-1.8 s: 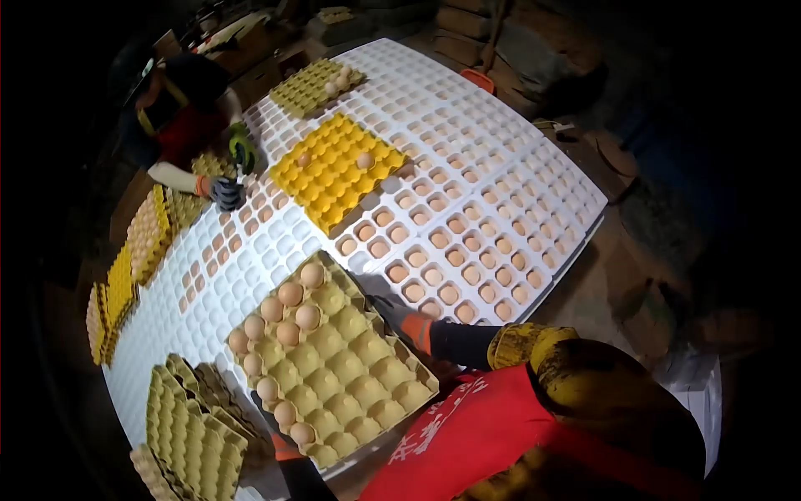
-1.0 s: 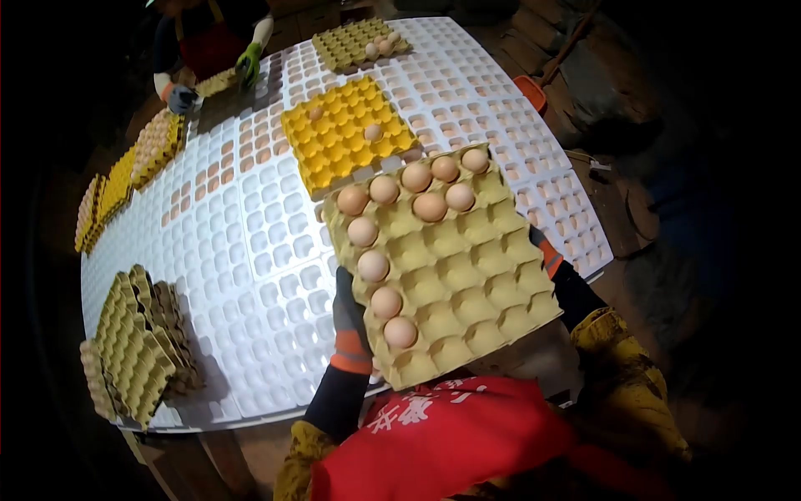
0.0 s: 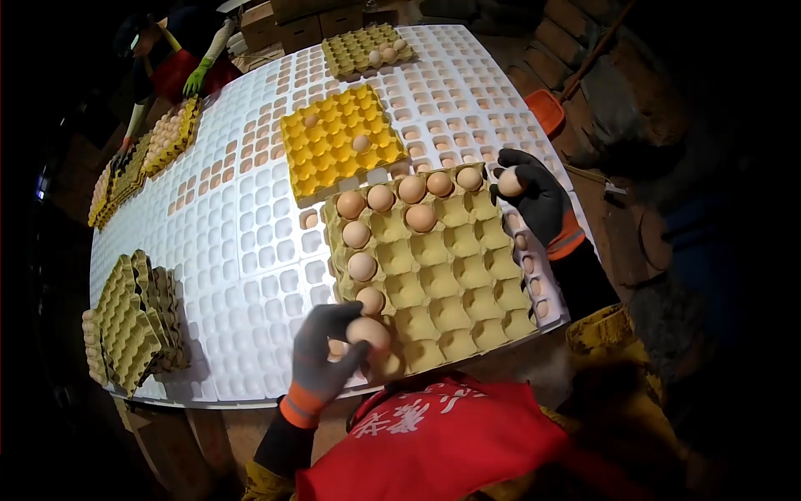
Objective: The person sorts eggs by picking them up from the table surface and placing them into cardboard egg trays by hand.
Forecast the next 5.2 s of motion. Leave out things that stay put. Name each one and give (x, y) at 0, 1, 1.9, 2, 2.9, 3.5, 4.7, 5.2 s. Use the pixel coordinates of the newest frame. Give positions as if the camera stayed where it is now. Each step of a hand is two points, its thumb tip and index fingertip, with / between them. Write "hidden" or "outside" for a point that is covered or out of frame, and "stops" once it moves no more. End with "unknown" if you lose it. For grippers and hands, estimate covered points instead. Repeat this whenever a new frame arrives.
brown egg: (350, 204) (350, 204) (350, 204) (350, 204) (350, 204) (350, 204) (346, 187) (290, 374)
beige egg: (380, 198) (380, 198) (380, 198) (380, 198) (380, 198) (380, 198) (339, 220) (305, 373)
beige egg: (412, 189) (419, 185) (232, 342) (249, 336) (240, 341) stops
beige egg: (439, 184) (476, 187) hidden hidden hidden hidden hidden hidden
brown egg: (421, 217) (498, 164) (271, 337) (278, 333) (267, 337) stops
beige egg: (511, 182) (505, 209) hidden hidden hidden hidden hidden hidden
beige egg: (355, 234) (355, 234) (355, 234) (355, 234) (355, 234) (355, 234) (253, 254) (237, 376)
beige egg: (362, 266) (362, 266) (362, 266) (362, 266) (362, 266) hidden (250, 290) (234, 398)
beige egg: (369, 301) (369, 301) (369, 301) (369, 301) (369, 301) (420, 263) (378, 234) (317, 379)
beige egg: (367, 334) hidden (229, 339) (243, 332) (228, 344) stops
left hand: (361, 339)/(357, 309) (410, 193)/(412, 169) (242, 353)/(230, 332) (254, 349)/(244, 327) (231, 339)/(228, 333) (365, 284)/(368, 254) (226, 254)/(253, 241) (220, 374)/(235, 367)
right hand: (522, 169)/(507, 148) (516, 165)/(476, 163) (263, 348)/(259, 327) (273, 343)/(269, 324) (284, 388)/(269, 369) (430, 268)/(415, 247) (343, 187)/(326, 197) (283, 385)/(288, 364)

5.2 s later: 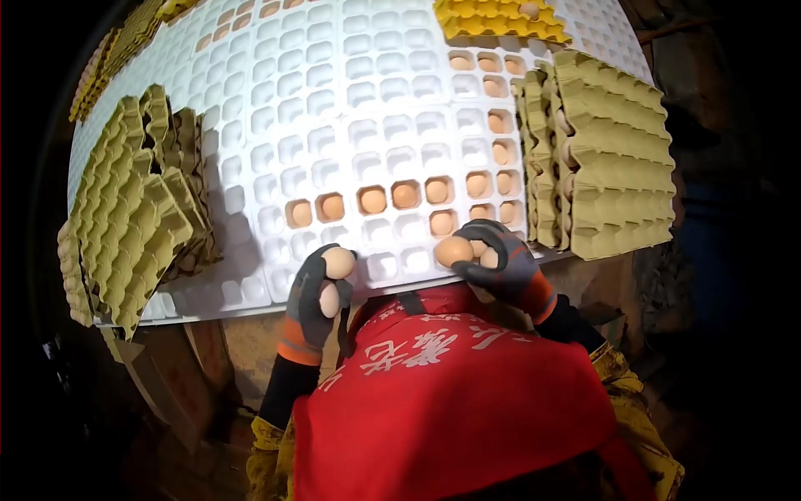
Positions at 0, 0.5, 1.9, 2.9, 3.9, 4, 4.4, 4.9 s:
olive cardboard egg tray: (613, 153) (613, 153) (615, 159) (75, 231) (106, 217) (129, 212) stops
brown egg: (453, 252) (431, 269) hidden hidden hidden hidden hidden hidden
beige egg: (337, 262) (378, 273) hidden hidden hidden hidden hidden hidden
beige egg: (329, 298) (358, 289) hidden hidden hidden hidden hidden hidden
left hand: (317, 263)/(339, 248) (380, 284)/(371, 259) (458, 215)/(454, 174) (66, 335)/(56, 315) (79, 284)/(73, 261) (99, 270)/(95, 253) (116, 244)/(107, 222) (200, 218)/(189, 177)
right hand: (458, 269)/(460, 236) (424, 283)/(419, 257) (686, 212)/(697, 191) (87, 271)/(82, 178) (127, 289)/(150, 214) (144, 278)/(171, 211) (144, 278)/(138, 219) (413, 325)/(397, 281)

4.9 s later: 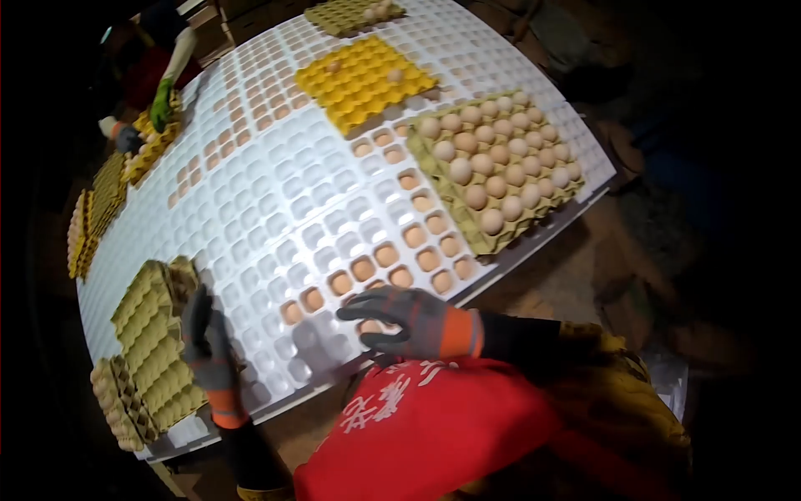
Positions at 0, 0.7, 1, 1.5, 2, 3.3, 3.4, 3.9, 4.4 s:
beige egg: (492, 222) (504, 203) hidden hidden hidden hidden hidden hidden hidden
beige egg: (512, 208) (539, 188) hidden hidden hidden hidden hidden hidden hidden
pale egg: (444, 150) (444, 150) (444, 150) (444, 150) (443, 133) hidden hidden hidden hidden
left hand: (215, 318)/(201, 293) (498, 220)/(484, 197) (482, 209)/(478, 182) (450, 156)/(442, 126) (438, 133)/(425, 123) (290, 276)/(279, 257) (270, 283)/(255, 264) (345, 235)/(336, 217) (539, 195)/(534, 182)
right hand: (369, 343)/(344, 315) (539, 212)/(527, 179) (514, 193)/(501, 167) (506, 170)/(492, 148) (519, 142)/(504, 125) (367, 216)/(363, 203) (383, 204)/(381, 186) (546, 194)/(539, 174) (586, 165)/(573, 147)

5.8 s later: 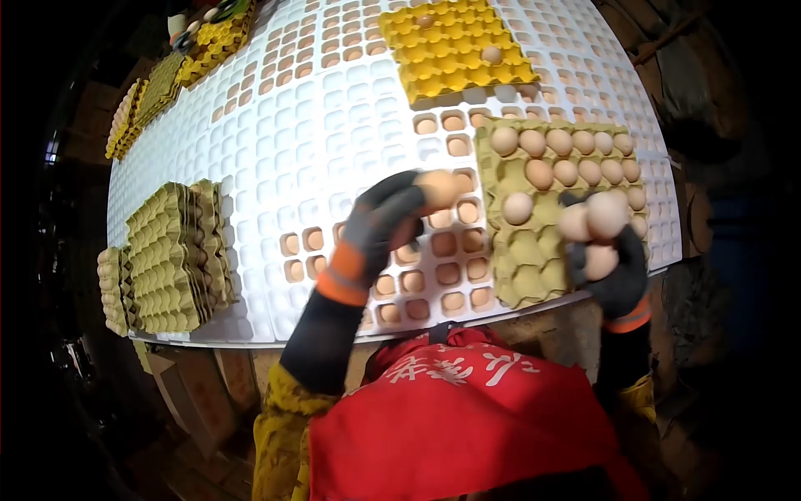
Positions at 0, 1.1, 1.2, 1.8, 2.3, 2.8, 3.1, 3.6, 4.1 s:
pale egg: hidden hidden hidden (655, 260) (662, 258) (678, 249) (688, 244) (681, 232) (638, 274)
left hand: (418, 193)/(433, 185) (274, 215)/(271, 194) (288, 214)/(287, 194) (308, 205)/(300, 193) (628, 285)/(643, 252) (626, 242)/(633, 220) (637, 208)/(636, 187) (622, 189)/(620, 186) (569, 156)/(566, 147)
right hand: (610, 227)/(576, 202) (410, 188)/(401, 163) (386, 206)/(377, 179) (579, 301)/(588, 271) (657, 267)/(660, 242) (643, 243)/(650, 214) (679, 227)/(672, 198) (653, 224)/(667, 200) (652, 251)/(642, 227)

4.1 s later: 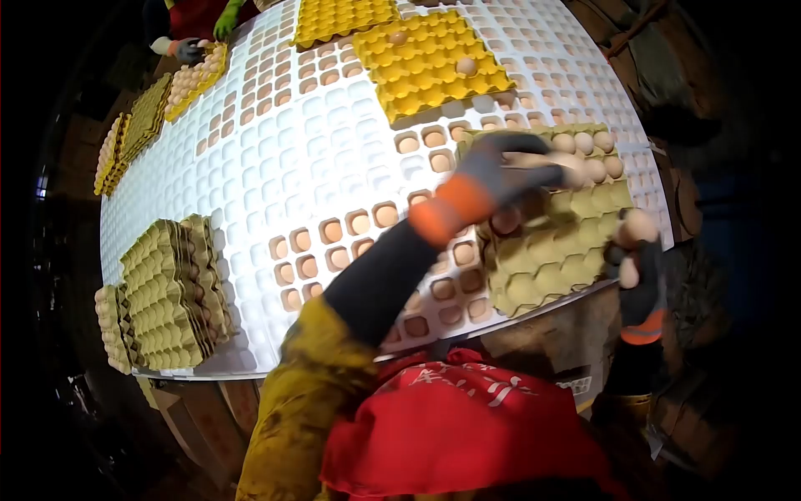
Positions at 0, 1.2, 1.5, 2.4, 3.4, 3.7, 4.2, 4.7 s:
pale egg: (585, 143) (585, 143) (585, 143) (585, 143) (552, 107) (340, 172) (352, 171) (352, 171)
left hand: (550, 165)/(547, 154) (287, 201)/(283, 185) (475, 181)/(483, 143) (564, 197)/(569, 171) (374, 182)/(358, 165) (288, 183)/(275, 173) (243, 186)/(241, 169) (303, 162)/(298, 143)
right hand: (642, 246)/(629, 224) (429, 199)/(428, 162) (636, 188)/(634, 162) (602, 189)/(595, 160) (566, 149)/(553, 109) (318, 175)/(318, 157) (336, 137)/(335, 124) (475, 158)/(471, 119)

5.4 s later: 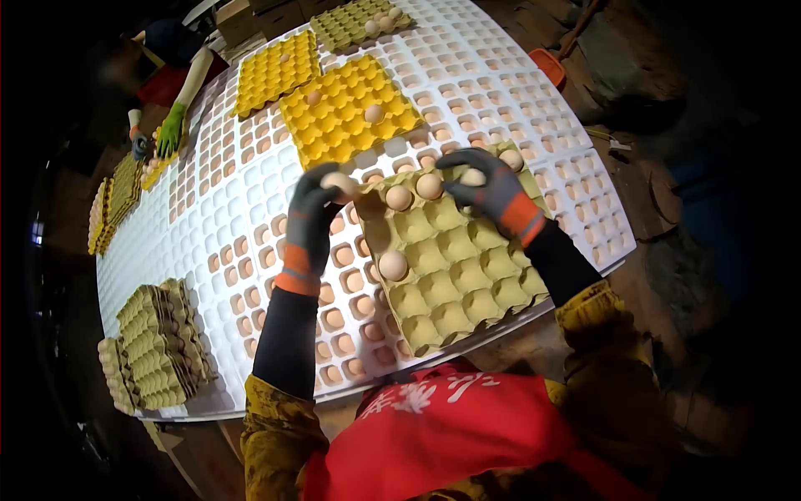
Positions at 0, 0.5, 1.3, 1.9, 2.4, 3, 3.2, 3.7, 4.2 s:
pale egg: (393, 266) (393, 266) (393, 266) (393, 266) (397, 262) (462, 260) (448, 257) (412, 243) (374, 121)
beige egg: (338, 187) (313, 227) hidden hidden hidden hidden hidden hidden hidden
beige egg: (398, 197) (317, 192) hidden hidden hidden hidden hidden hidden hidden
beige egg: (429, 185) (485, 207) hidden hidden hidden hidden hidden hidden hidden
beige egg: (472, 179) (506, 243) hidden hidden hidden hidden hidden hidden hidden
beige egg: (511, 160) (511, 160) (511, 160) (511, 160) (511, 160) (511, 160) (511, 160) (510, 180) (401, 122)
left hand: (339, 188)/(338, 167) (305, 197)/(322, 184) (273, 400)/(259, 388) (262, 363)/(254, 348) (354, 299)/(339, 268) (458, 284)/(449, 243) (448, 275)/(438, 241) (413, 261)/(400, 226) (348, 258)/(324, 226)
right hand: (449, 188)/(440, 160) (502, 199)/(469, 188) (260, 384)/(247, 373) (328, 360)/(310, 333) (399, 293)/(398, 238) (468, 280)/(463, 238) (511, 220)/(509, 184) (529, 179)/(505, 160) (368, 135)/(365, 109)

